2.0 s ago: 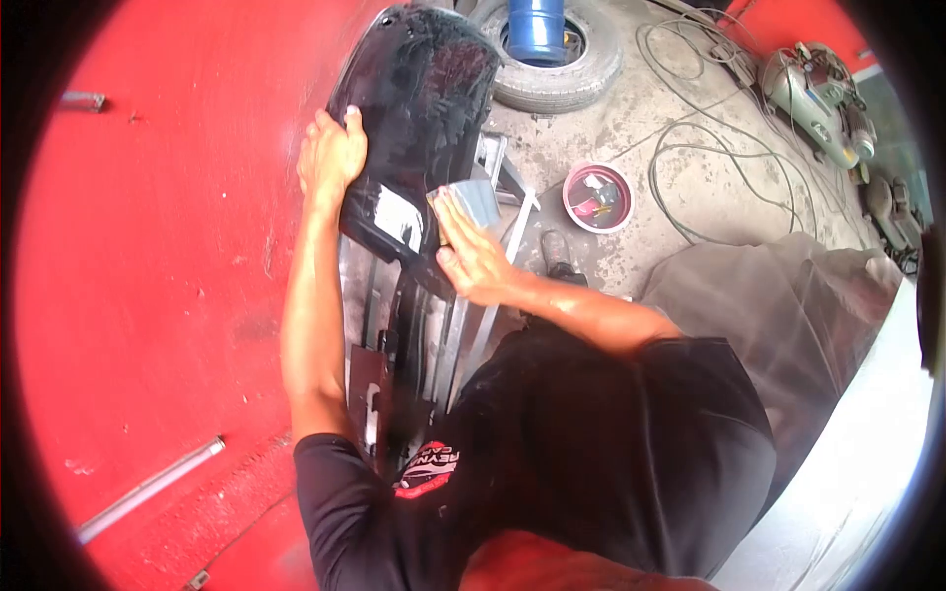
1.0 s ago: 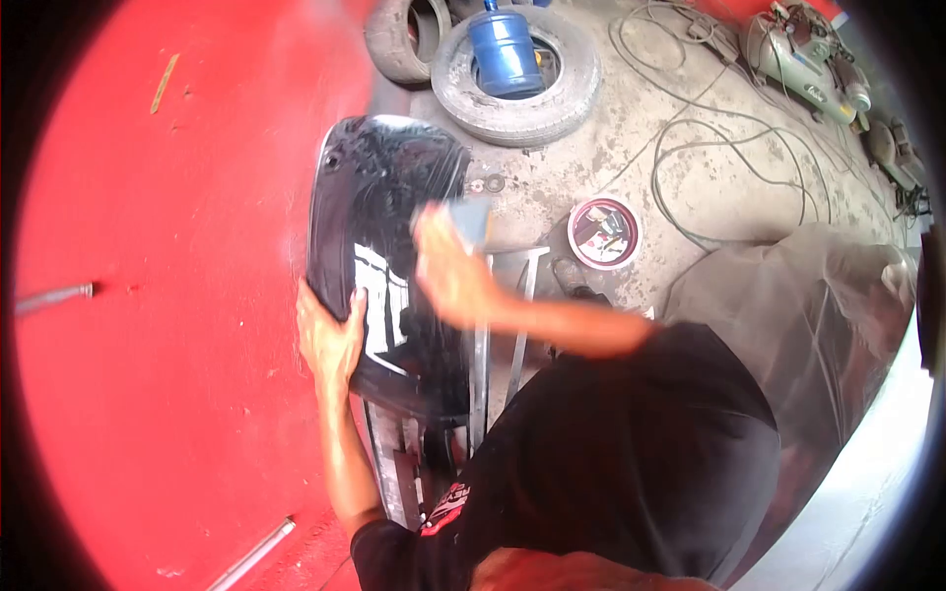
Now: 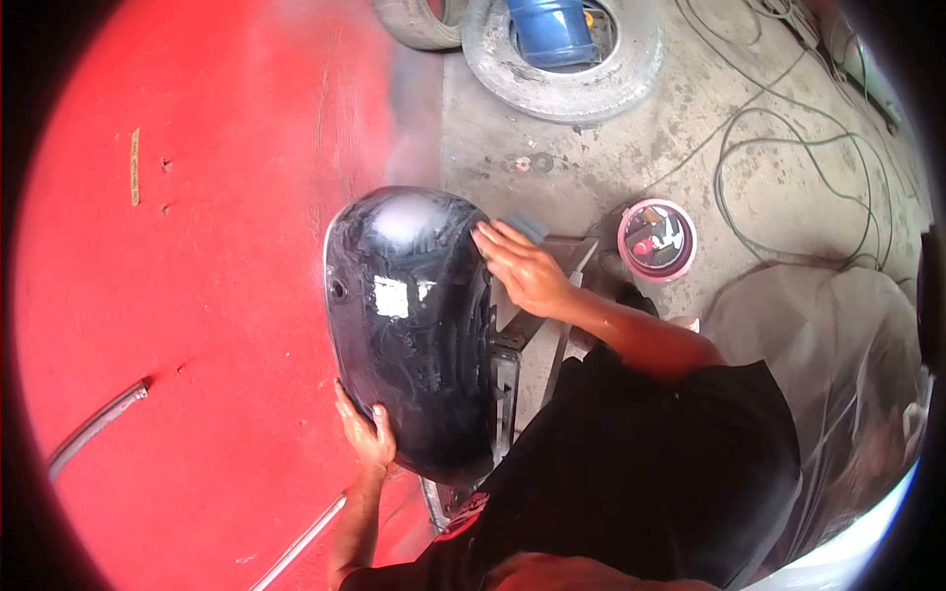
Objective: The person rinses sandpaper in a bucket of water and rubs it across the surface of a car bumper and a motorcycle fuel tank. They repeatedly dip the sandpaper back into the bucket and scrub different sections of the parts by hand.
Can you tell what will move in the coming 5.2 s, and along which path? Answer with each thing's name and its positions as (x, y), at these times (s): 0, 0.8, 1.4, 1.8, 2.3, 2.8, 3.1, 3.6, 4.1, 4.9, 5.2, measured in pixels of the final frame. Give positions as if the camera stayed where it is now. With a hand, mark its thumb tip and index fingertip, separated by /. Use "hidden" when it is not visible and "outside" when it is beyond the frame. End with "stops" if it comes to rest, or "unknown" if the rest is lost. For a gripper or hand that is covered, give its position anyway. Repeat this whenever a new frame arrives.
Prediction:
gray sandpaper with yellow sponge pad: (516, 233) (424, 181) (411, 183) (401, 185) (387, 188) (359, 204) (419, 257) (496, 239) (498, 216) (386, 199) (398, 191)
right hand: (483, 254)/(469, 226) (395, 196)/(388, 191) (358, 203)/(363, 207) (387, 189)/(389, 196) (366, 248)/(351, 229) (345, 263)/(336, 246) (400, 297)/(382, 271) (456, 259)/(450, 232) (451, 227)/(451, 216) (360, 247)/(354, 234) (374, 233)/(362, 217)

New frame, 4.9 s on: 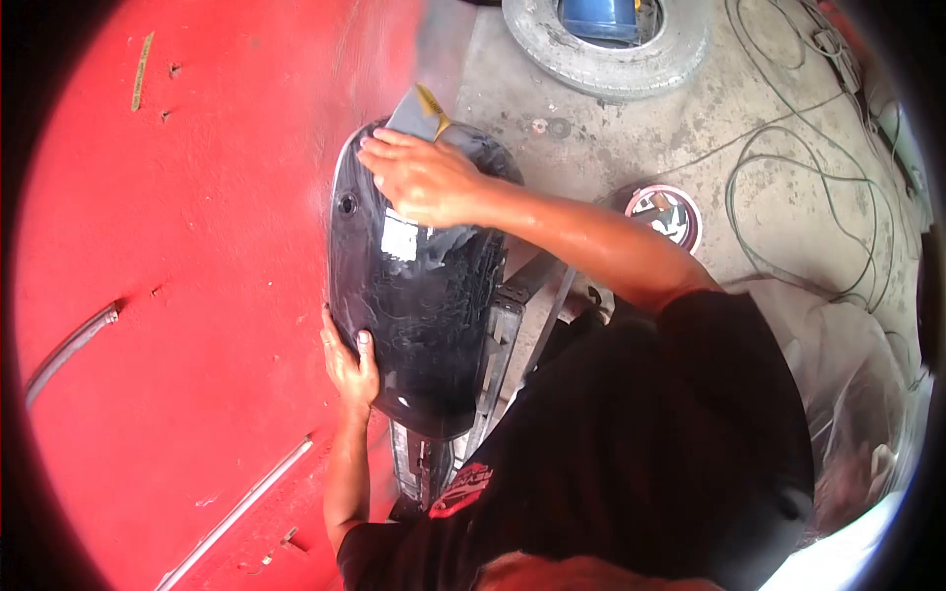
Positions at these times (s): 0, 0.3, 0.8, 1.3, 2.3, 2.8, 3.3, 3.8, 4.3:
gray sandpaper with yellow sponge pad: (418, 118) (432, 113) (404, 283) (528, 217) (478, 209) (449, 205) (383, 312) (360, 272) (343, 303)
left hand: (364, 328)/(321, 306) (365, 326)/(321, 305) (345, 324)/(321, 301) (371, 333)/(323, 309) (370, 330)/(320, 307) (346, 331)/(321, 305) (380, 357)/(340, 326) (403, 410)/(352, 390) unknown
right hand: (381, 164)/(374, 151) (398, 152)/(385, 135) (399, 322)/(372, 304) (471, 224)/(473, 199) (453, 160)/(455, 144) (394, 247)/(383, 215) (374, 331)/(353, 309) (353, 310)/(335, 286) (353, 338)/(336, 315)

